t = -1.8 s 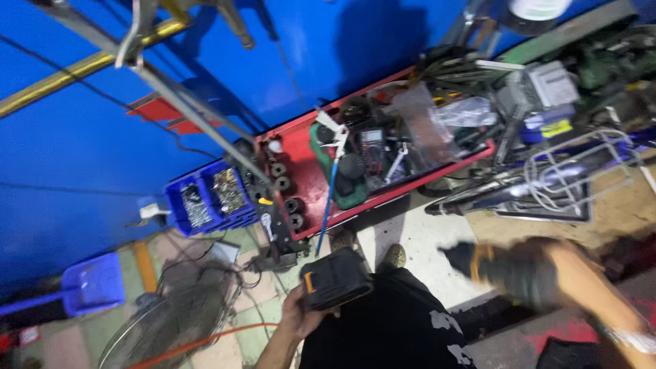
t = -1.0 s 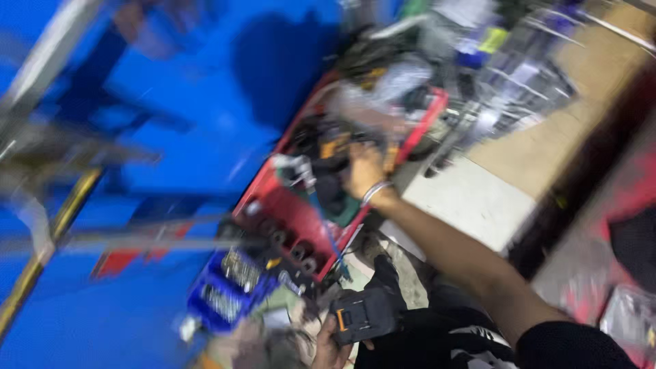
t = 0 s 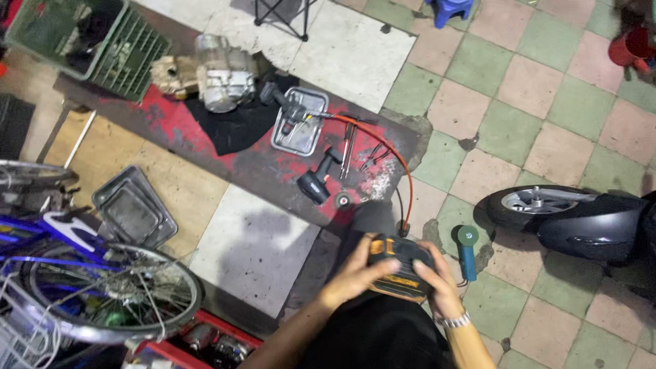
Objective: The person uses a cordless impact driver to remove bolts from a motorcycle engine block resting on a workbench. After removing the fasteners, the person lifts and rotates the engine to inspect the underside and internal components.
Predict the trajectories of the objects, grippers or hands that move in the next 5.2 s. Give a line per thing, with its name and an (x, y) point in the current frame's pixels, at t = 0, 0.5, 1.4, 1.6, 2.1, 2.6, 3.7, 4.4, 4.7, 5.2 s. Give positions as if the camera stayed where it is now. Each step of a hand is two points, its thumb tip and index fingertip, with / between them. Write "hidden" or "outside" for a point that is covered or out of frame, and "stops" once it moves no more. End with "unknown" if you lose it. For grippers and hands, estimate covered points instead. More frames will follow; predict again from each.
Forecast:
black and orange battery pack: (400, 268) (478, 210) (387, 60) (360, 91) (336, 207) (338, 306) (378, 314) (469, 210) (413, 139) (329, 78)
left hand: (392, 264)/(388, 240) (480, 196)/(468, 196) (383, 55)/(382, 73) (355, 95)/(352, 109) (332, 219)/(337, 228) (343, 318)/(346, 319) (388, 328)/(396, 315) (473, 203)/(455, 185) (413, 138)/(387, 130) (314, 71)/(308, 89)
right hand: (419, 265)/(415, 247) (493, 219)/(491, 205) (399, 43)/(388, 56) (370, 76)/(361, 84) (334, 193)/(326, 199) (327, 288)/(326, 292) (370, 313)/(371, 323) (485, 215)/(487, 197) (427, 135)/(421, 124) (331, 66)/(329, 63)

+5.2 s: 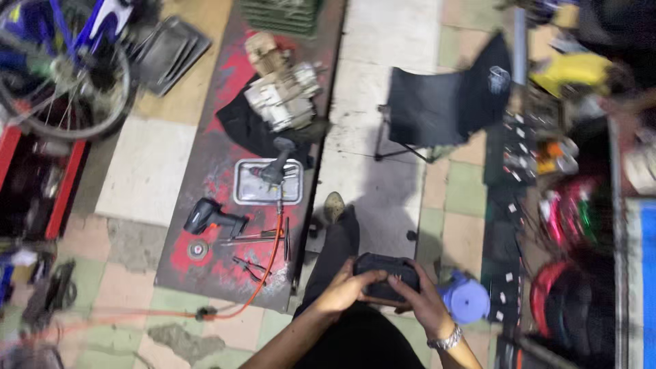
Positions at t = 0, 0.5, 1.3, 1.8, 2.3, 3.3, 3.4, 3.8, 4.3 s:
black and orange battery pack: (386, 280) (316, 193) (307, 214) (309, 182) (315, 119) (346, 121) (349, 118) (353, 112) (359, 108)
gray cordless drill with red ring: (273, 172) (273, 172) (245, 182) (253, 101) (266, 57) (329, 98) (332, 96) (338, 92) (339, 94)
metal air blow gun with orange hose: (280, 194) (280, 194) (280, 194) (280, 194) (280, 194) (268, 222) (258, 208) (269, 160) (252, 108)
left hand: (378, 273)/(366, 263) (306, 195)/(301, 190) (306, 212)/(308, 223) (319, 182)/(299, 195) (325, 120)/(304, 125) (270, 214)/(253, 207) (266, 201)/(247, 193) (281, 143)/(272, 154) (264, 106)/(253, 115)
right hand: (396, 277)/(401, 260) (330, 182)/(324, 170) (271, 176)/(256, 171) (286, 127)/(282, 127) (302, 89)/(299, 88) (351, 117)/(341, 119) (352, 115)/(342, 118) (351, 110)/(340, 111) (353, 110)/(342, 111)

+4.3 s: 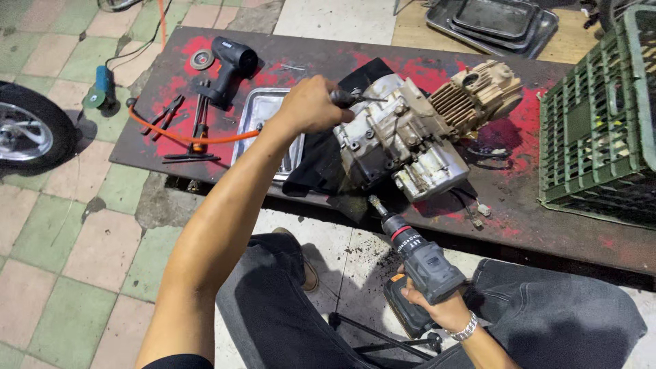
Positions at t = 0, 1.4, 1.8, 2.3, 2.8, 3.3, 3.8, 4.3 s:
black and orange battery pack: (408, 305) (413, 297) (414, 298) (439, 294) (457, 299) (463, 290) (459, 290) (437, 282)
gray cordless drill with red ring: (424, 262) (434, 257) (433, 257) (464, 241) (462, 243) (458, 227) (452, 227) (443, 224)
metal air blow gun with orange hose: (340, 98) (342, 144) (274, 152) stops
left hand: (351, 119)/(339, 107) (349, 147)/(345, 128) (282, 148)/(278, 133) (368, 183)/(358, 181) (455, 221)/(470, 230) (447, 200)/(463, 210) (444, 201)/(459, 211) (441, 199)/(445, 206)
right hand: (403, 293)/(402, 270) (409, 285)/(411, 265) (411, 284)/(415, 274) (438, 264)/(441, 257) (449, 275)/(452, 256) (446, 254)/(447, 240) (441, 261)/(444, 252) (434, 248)/(433, 231)

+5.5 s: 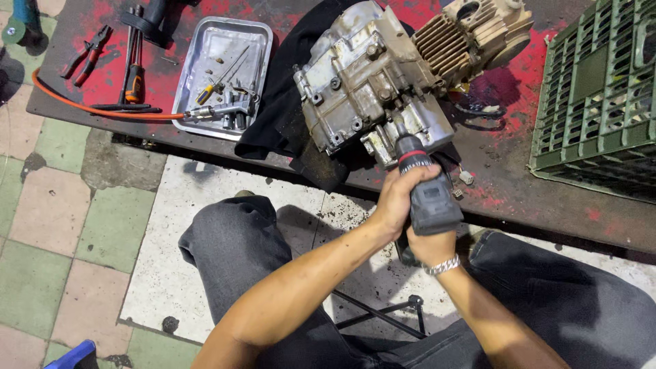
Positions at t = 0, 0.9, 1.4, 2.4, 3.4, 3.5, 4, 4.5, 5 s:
black and orange battery pack: (408, 251) (572, 167) (541, 184) (517, 204) (431, 244) (426, 247) (418, 243) (424, 265) (422, 255)
gray cordless drill with red ring: (428, 193) (413, 186) (409, 181) (434, 179) (482, 119) (474, 131) (459, 150) (458, 189) (445, 172)
left hand: (429, 168)/(433, 175) (420, 182)/(422, 173) (416, 177)/(415, 171) (456, 171)/(437, 171) (490, 113)/(485, 149) (484, 124)/(482, 142) (463, 139)/(470, 145) (452, 175)/(468, 178) (439, 160)/(457, 165)
right hand: (413, 214)/(415, 197) (452, 196)/(449, 183) (435, 205)/(439, 183) (435, 200)/(445, 181) (458, 167)/(452, 163) (454, 173)/(448, 158) (438, 186)/(442, 158) (441, 209)/(443, 190) (435, 199)/(436, 176)

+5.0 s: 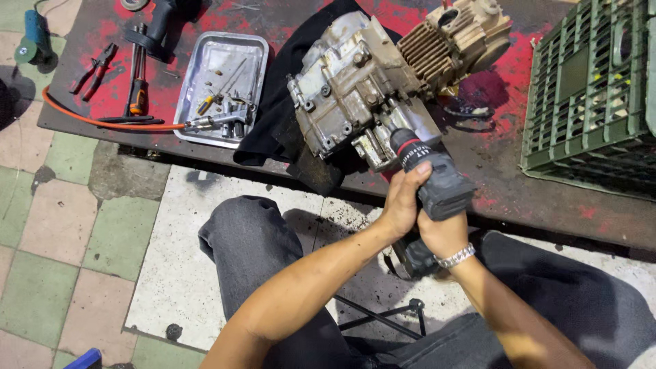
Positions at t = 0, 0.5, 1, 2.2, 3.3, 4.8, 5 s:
black and orange battery pack: (412, 259) (413, 256) (388, 256) (434, 297) (430, 281) (428, 269) (423, 278)
gray cordless drill with red ring: (433, 177) (435, 175) (435, 168) (453, 231) (441, 221) (443, 212) (441, 223)
left hand: (424, 165)/(443, 170) (427, 165)/(442, 169) (451, 163)/(433, 169) (446, 221)/(461, 223) (432, 202)/(441, 207) (438, 193)/(447, 202) (438, 212)/(442, 216)
right hand: (425, 204)/(426, 181) (425, 202)/(423, 180) (420, 202)/(421, 179) (435, 259)/(436, 248) (431, 239)/(432, 227) (434, 233)/(433, 223) (430, 249)/(430, 236)

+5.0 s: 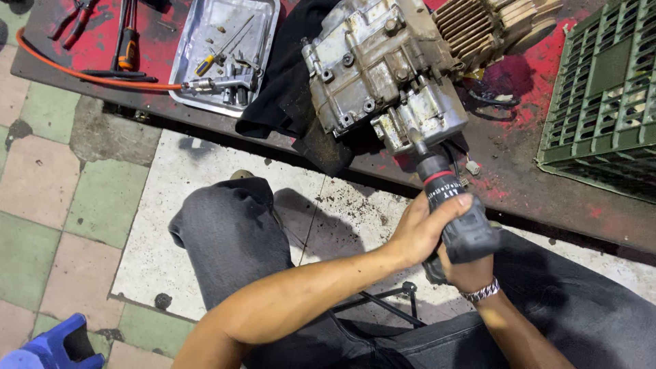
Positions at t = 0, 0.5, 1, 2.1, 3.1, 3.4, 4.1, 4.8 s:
gray cordless drill with red ring: (458, 213) (417, 223) (411, 228) (400, 190) (391, 197) (387, 198) (373, 201) (380, 201)
left hand: (462, 202)/(462, 206) (414, 205)/(426, 211) (406, 210)/(429, 223) (391, 169)/(417, 186) (379, 176)/(402, 188) (374, 178)/(396, 187) (361, 181)/(386, 191) (364, 181)/(386, 191)
right hand: (441, 238)/(443, 225) (408, 243)/(412, 235) (403, 247)/(407, 235) (392, 212)/(397, 203) (384, 221)/(387, 214) (382, 222)/(384, 216) (372, 226)/(373, 215) (373, 226)/(374, 216)

